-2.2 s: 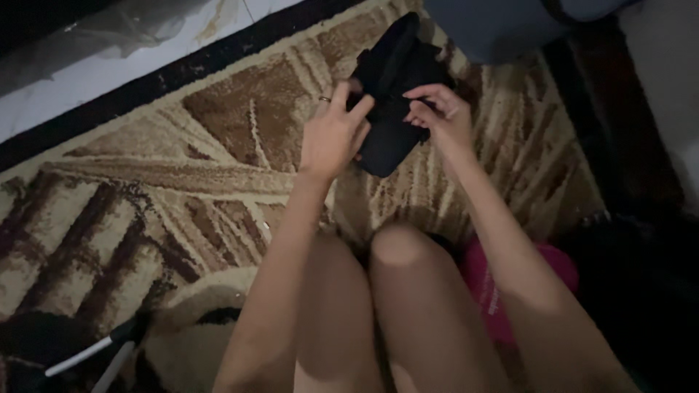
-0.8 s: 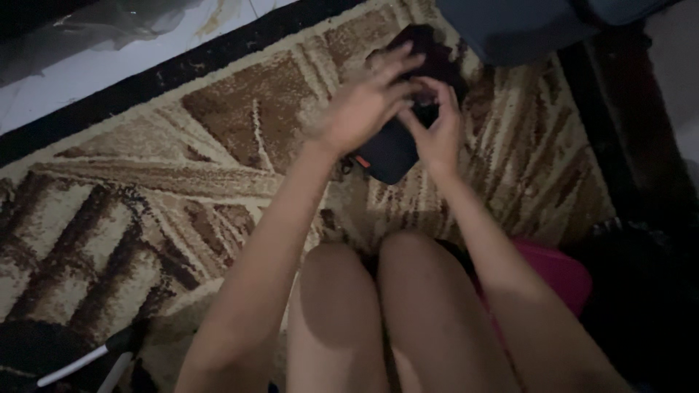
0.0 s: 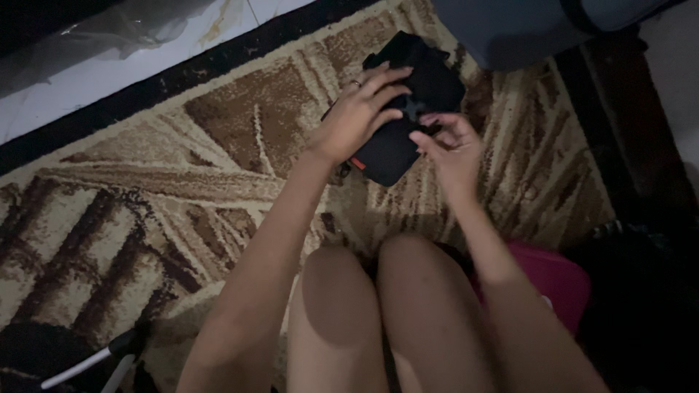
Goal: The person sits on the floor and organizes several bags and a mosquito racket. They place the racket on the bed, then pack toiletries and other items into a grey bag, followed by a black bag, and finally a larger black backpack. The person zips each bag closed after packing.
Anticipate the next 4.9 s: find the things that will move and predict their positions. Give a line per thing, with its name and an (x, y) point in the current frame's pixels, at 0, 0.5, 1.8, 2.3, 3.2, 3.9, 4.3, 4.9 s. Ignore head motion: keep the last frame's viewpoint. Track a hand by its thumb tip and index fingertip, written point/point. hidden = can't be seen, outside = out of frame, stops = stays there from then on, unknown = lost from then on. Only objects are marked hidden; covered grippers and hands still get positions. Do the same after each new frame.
small black pouch with orange tag: (395, 109) (384, 103) (332, 82) (326, 87) (344, 101) (368, 119) (373, 115) (368, 118)
left hand: (401, 115)/(406, 91) (386, 108)/(387, 87) (339, 93)/(333, 64) (332, 97)/(323, 67) (327, 127)/(358, 83) (356, 145)/(386, 119) (359, 149)/(390, 122) (357, 145)/(401, 119)
right hand: (416, 132)/(427, 122) (441, 142)/(433, 130) (357, 93)/(360, 62) (353, 95)/(349, 62) (380, 98)/(379, 74) (449, 80)/(452, 63) (423, 117)/(444, 105) (432, 114)/(422, 88)

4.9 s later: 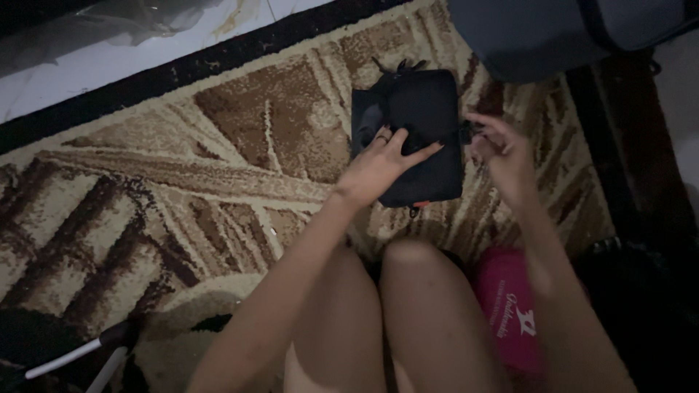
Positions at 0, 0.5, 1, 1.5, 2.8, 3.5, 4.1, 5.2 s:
small black pouch with orange tag: (408, 136) (410, 136) (409, 137) (352, 139) (362, 119) (364, 120) (364, 118) (375, 163)
left hand: (392, 161)/(442, 142) (389, 163)/(441, 142) (394, 159)/(431, 128) (389, 150)/(384, 110) (366, 144)/(377, 111) (353, 144)/(369, 110) (375, 127)/(380, 95) (357, 168)/(316, 160)
right hand: (475, 140)/(468, 115) (466, 148)/(472, 120) (444, 158)/(446, 143) (391, 153)/(401, 119) (398, 131)/(382, 96) (399, 128)/(382, 98) (395, 126)/(390, 73) (402, 180)/(420, 153)

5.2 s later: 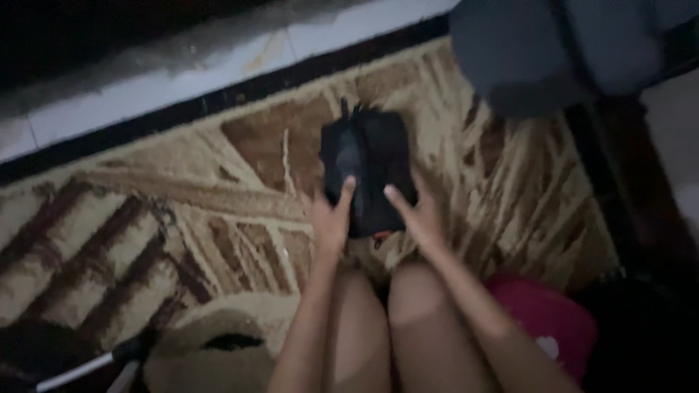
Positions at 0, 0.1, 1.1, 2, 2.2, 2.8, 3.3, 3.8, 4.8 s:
small black pouch with orange tag: (367, 172) (372, 188) (572, 264) (566, 204) stops
black tote bag: (650, 338) (650, 338) (650, 338) (650, 338) (650, 338) outside (690, 335) (440, 204) (317, 201)
left hand: (349, 176)/(313, 170) (355, 193)/(332, 183) (551, 274)/(581, 205) (576, 307)/(619, 270) outside (652, 332)/(645, 333) (596, 217)/(584, 217) (354, 147)/(330, 148) (553, 240)/(589, 194)
right hand: (390, 188)/(409, 163) (390, 200)/(403, 179) (644, 274)/(651, 185) outside outside outside outside (595, 171)/(611, 176) (653, 346)/(673, 337)

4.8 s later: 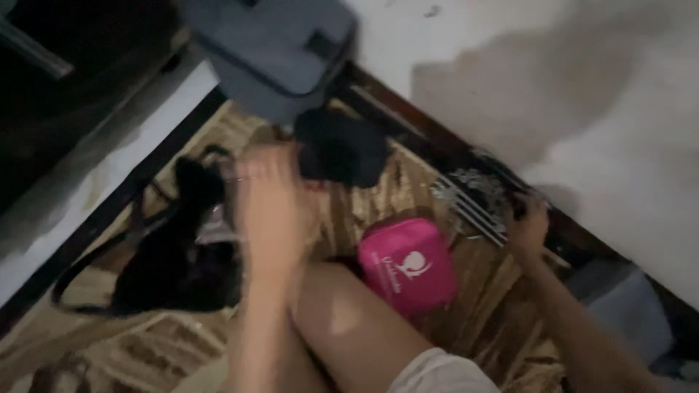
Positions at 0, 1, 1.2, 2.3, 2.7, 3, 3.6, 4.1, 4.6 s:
small black pouch with orange tag: (340, 148) (340, 148) (340, 148) (340, 148) (382, 144) (379, 165) (252, 48) (239, 192) (243, 184)
black tote bag: (186, 251) (186, 251) (186, 251) (257, 201) (254, 211) (256, 212) (242, 214) (251, 214) (258, 206)
small dark cosmetic item: (519, 207) (507, 193) (486, 164) hidden hidden hidden hidden hidden hidden
left hand: (299, 186)/(289, 147) (485, 208)/(500, 180) (465, 180)/(481, 151) (138, 244)/(122, 206) (130, 247)/(117, 214) (130, 248)/(119, 213) (80, 233)/(110, 211) (124, 266)/(100, 216) (179, 273)/(121, 213)
right hand: (511, 207)/(518, 193) (494, 195)/(524, 185) (473, 166)/(510, 153) (369, 108)/(376, 89) (384, 143)/(393, 113) (376, 177)/(377, 144) (240, 147)/(278, 81) (256, 211)/(250, 161) (221, 199)/(186, 161)

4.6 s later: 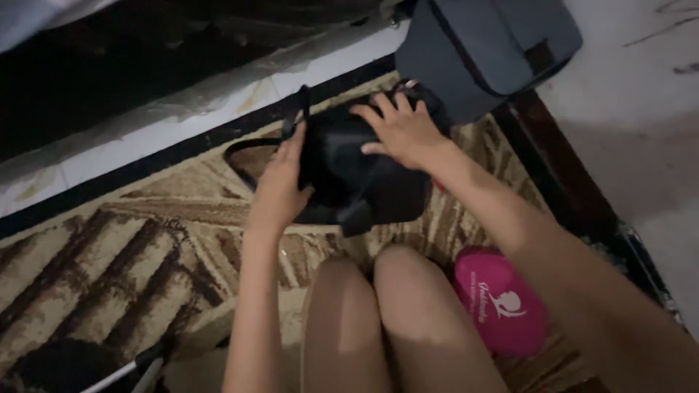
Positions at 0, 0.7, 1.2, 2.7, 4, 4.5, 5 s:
small black pouch with orange tag: (366, 147) (370, 147) (370, 147) (370, 147) (675, 79) outside hidden
black tote bag: (363, 172) (364, 170) (363, 168) (334, 175) (565, 151) outside outside
pink pouch with white logo: (501, 302) (493, 291) (553, 237) (320, 183) (578, 60) outside outside
left hand: (308, 191)/(302, 122) (287, 185)/(306, 144) (294, 203)/(293, 141) (272, 199)/(246, 170) outside outside outside
right hand: (365, 149)/(356, 106) (510, 283)/(523, 262) (571, 227)/(624, 177) (330, 201)/(321, 142) outside outside (564, 109)/(535, 116)

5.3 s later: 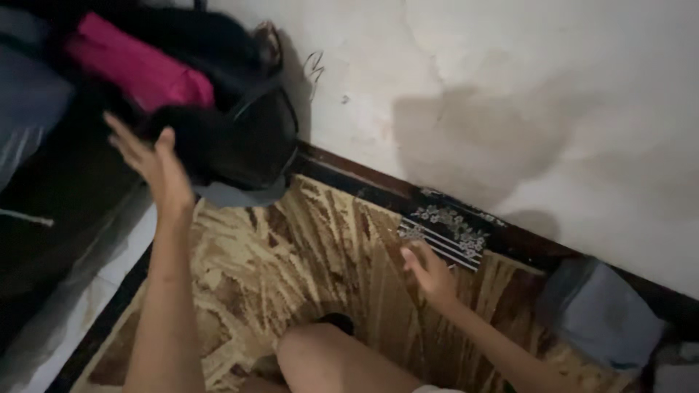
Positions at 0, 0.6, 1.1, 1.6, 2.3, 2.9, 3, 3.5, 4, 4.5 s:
black tote bag: (197, 98) (197, 98) (184, 101) (194, 110) (234, 189) (247, 191) (247, 188) (251, 181) (268, 191) (270, 207)
pink pouch with white logo: (140, 66) (140, 66) (118, 60) (146, 71) (172, 196) (158, 201) (154, 195) (161, 195) (184, 214) (198, 223)
left hand: (163, 130)/(99, 115) (175, 184)/(131, 165) (95, 125)/(58, 95) (106, 65)/(129, 33) (248, 166)/(232, 159) (245, 164)/(222, 143) (249, 167)/(229, 143) (255, 171)/(240, 162) (281, 233)/(250, 188) (277, 260)/(275, 193)
right hand: (405, 251)/(405, 247) (348, 184)/(345, 173) (192, 26)/(191, 12) (212, 76)/(211, 64) (281, 203)/(263, 188) (268, 153)/(276, 148) (266, 146)/(273, 138) (272, 145)/(274, 140) (288, 163)/(294, 159) (289, 183)/(294, 166)

